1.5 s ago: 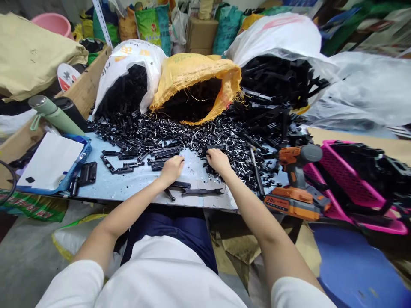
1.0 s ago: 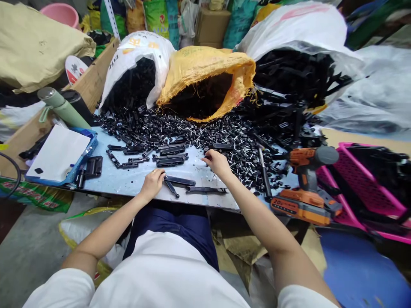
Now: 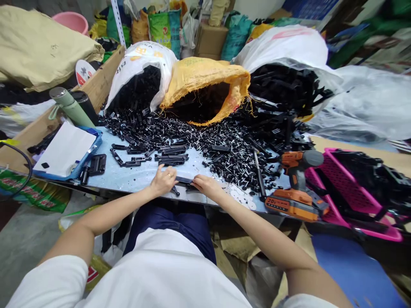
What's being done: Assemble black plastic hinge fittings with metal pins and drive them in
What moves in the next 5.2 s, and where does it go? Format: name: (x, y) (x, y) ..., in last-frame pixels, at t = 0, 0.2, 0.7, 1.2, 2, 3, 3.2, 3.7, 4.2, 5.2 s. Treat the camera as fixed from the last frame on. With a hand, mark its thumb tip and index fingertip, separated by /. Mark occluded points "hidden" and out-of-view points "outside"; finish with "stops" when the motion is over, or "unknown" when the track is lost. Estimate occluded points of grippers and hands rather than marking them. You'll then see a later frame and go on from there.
black plastic hinge fitting: (183, 181) (188, 183) (189, 182) (177, 182) (183, 199) (178, 166) (169, 166) stops
black plastic hinge fitting: hidden hidden hidden hidden hidden hidden hidden (184, 111) (185, 180) (185, 168)
long black plastic hinge arm: (196, 189) (203, 190) (203, 188) (208, 191) (202, 204) hidden hidden hidden hidden hidden
short black plastic hinge link: (132, 163) (132, 163) (132, 163) (132, 163) (132, 163) (132, 163) (132, 163) (133, 162) (169, 177) (180, 171)
left hand: (177, 181)/(179, 174) (190, 195)/(190, 180) (190, 189)/(190, 180) (176, 187)/(172, 190) (183, 189)/(175, 195) (177, 167)/(178, 155) (150, 150)/(151, 147) (141, 159)/(141, 157) (166, 173)/(170, 176) (181, 175)/(183, 164)
right hand: (193, 184)/(193, 184) (196, 192)/(193, 181) (196, 188)/(192, 178) (170, 182)/(165, 176) (208, 206)/(211, 203) (186, 117)/(185, 116) (181, 115)/(183, 115) (190, 112)/(192, 110) (196, 179)/(198, 169) (187, 173)/(184, 160)

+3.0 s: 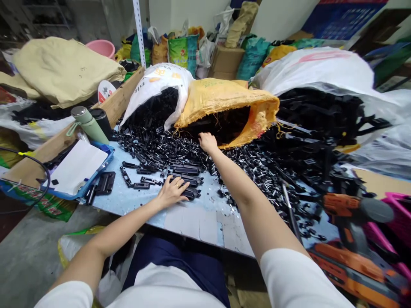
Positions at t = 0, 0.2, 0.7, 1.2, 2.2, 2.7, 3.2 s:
black plastic hinge fitting: (189, 194) (179, 193) stops
black plastic hinge fitting: hidden hidden (199, 134) (198, 218) (198, 206) (193, 207) (204, 226)
short black plastic hinge link: (141, 186) (141, 186) (140, 184) (179, 210) (192, 208) (189, 209) hidden
left hand: (188, 196)/(189, 183) (159, 175)/(161, 171) (149, 182)/(149, 179) (175, 207)/(180, 210) (194, 215)/(197, 200) (188, 213)/(191, 201) (200, 229)/(214, 225)
right hand: (200, 139)/(200, 137) (195, 136)/(197, 135) (206, 135)/(208, 133) (210, 219)/(213, 204) (200, 213)/(198, 196) (192, 215)/(191, 199) (287, 172)/(289, 173)

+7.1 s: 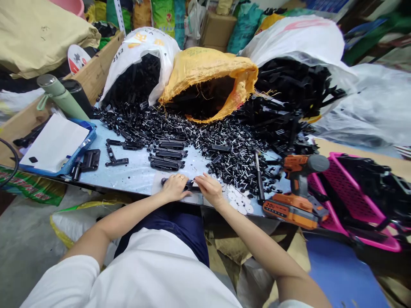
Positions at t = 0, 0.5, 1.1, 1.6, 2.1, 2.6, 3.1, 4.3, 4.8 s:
black plastic hinge fitting: (165, 166) (165, 166) (165, 166) (165, 166) (165, 166) (164, 164) (161, 159) stops
black plastic hinge fitting: (187, 184) (188, 186) (181, 191) (176, 186) (180, 253) (173, 178) (169, 171) (159, 168) (159, 168)
black plastic hinge fitting: hidden hidden hidden hidden hidden hidden hidden (195, 142) (183, 174)
long black plastic hinge arm: (200, 189) (201, 192) (197, 195) (201, 191) (200, 266) hidden hidden hidden hidden
left hand: (193, 194)/(188, 181) (191, 194)/(188, 183) (179, 185)/(173, 186) (175, 178)/(166, 182) (161, 236)/(175, 230) (168, 182)/(174, 177) (166, 171)/(169, 163) (172, 176)/(179, 168) (179, 181)/(182, 170)
right hand: (198, 183)/(194, 180) (195, 195)/(191, 183) (192, 199)/(202, 193) (176, 194)/(179, 182) (189, 236)/(179, 231) (167, 167)/(167, 152) (166, 153)/(166, 141) (195, 130)/(190, 134) (185, 179)/(181, 168)

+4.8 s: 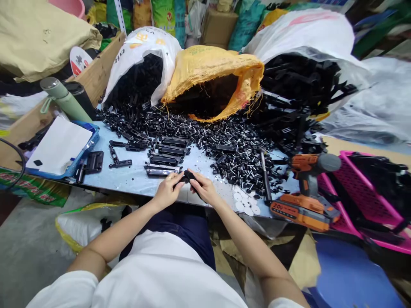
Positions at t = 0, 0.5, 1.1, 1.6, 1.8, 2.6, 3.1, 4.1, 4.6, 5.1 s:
black plastic hinge fitting: (187, 176) (186, 179) (190, 185) (186, 187) (186, 187) (185, 189) (188, 185) (191, 187) stops
long black plastic hinge arm: hidden hidden hidden (245, 140) (204, 180) (202, 199) (203, 199) (213, 198) stops
short black plastic hinge link: (182, 180) (183, 178) (184, 189) (184, 199) stops
left hand: (184, 183)/(187, 172) (180, 182)/(184, 172) (179, 186)/(190, 182) (187, 169)/(186, 158) (192, 165)/(191, 165) (196, 204)/(193, 188) (211, 185)/(211, 175) (209, 153)/(212, 152) (217, 169)/(221, 167) (203, 170)/(203, 169)
right hand: (190, 181)/(185, 169) (185, 187)/(184, 170) (271, 124)/(269, 123) (256, 150)/(256, 150) (212, 187)/(213, 180) (204, 202)/(207, 198) (208, 199)/(212, 195) (216, 180)/(216, 178) (204, 193)/(200, 186) (202, 199)/(202, 187)

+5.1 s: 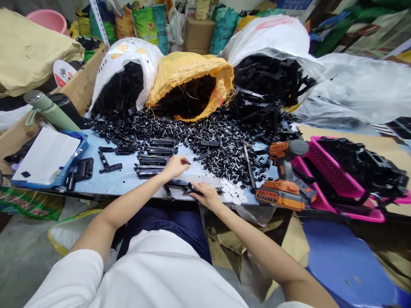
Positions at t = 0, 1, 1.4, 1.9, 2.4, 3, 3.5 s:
black plastic hinge fitting: (179, 183) (171, 182) (169, 185) (170, 184) (184, 189) (174, 190) (173, 235)
long black plastic hinge arm: (203, 191) (204, 191) (204, 191) (204, 191) (197, 194) (197, 190) (176, 242)
left hand: (189, 166)/(189, 165) (167, 190)/(165, 194) (171, 189)/(167, 192) (171, 189)/(166, 191) (185, 191)/(179, 184) (171, 180)/(163, 185) (148, 228)/(161, 226)
right hand: (191, 193)/(190, 182) (165, 188)/(161, 175) (167, 184)/(161, 173) (164, 184)/(159, 176) (196, 194)/(207, 193) (172, 199)/(175, 185) (190, 221)/(185, 228)

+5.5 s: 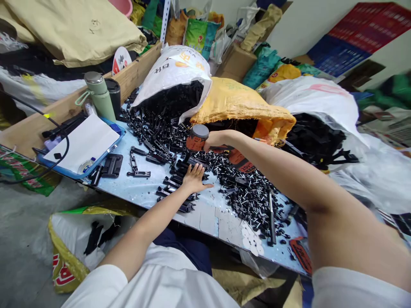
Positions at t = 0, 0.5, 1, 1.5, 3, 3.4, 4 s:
orange cordless drill: (215, 147) (213, 157) (209, 170) (203, 178) hidden hidden hidden
left hand: (213, 184)/(203, 168) (214, 185)/(204, 168) (206, 206)/(194, 183) (206, 208)/(196, 185) (196, 175)/(197, 165) (196, 176)/(196, 165) (200, 192)/(194, 177)

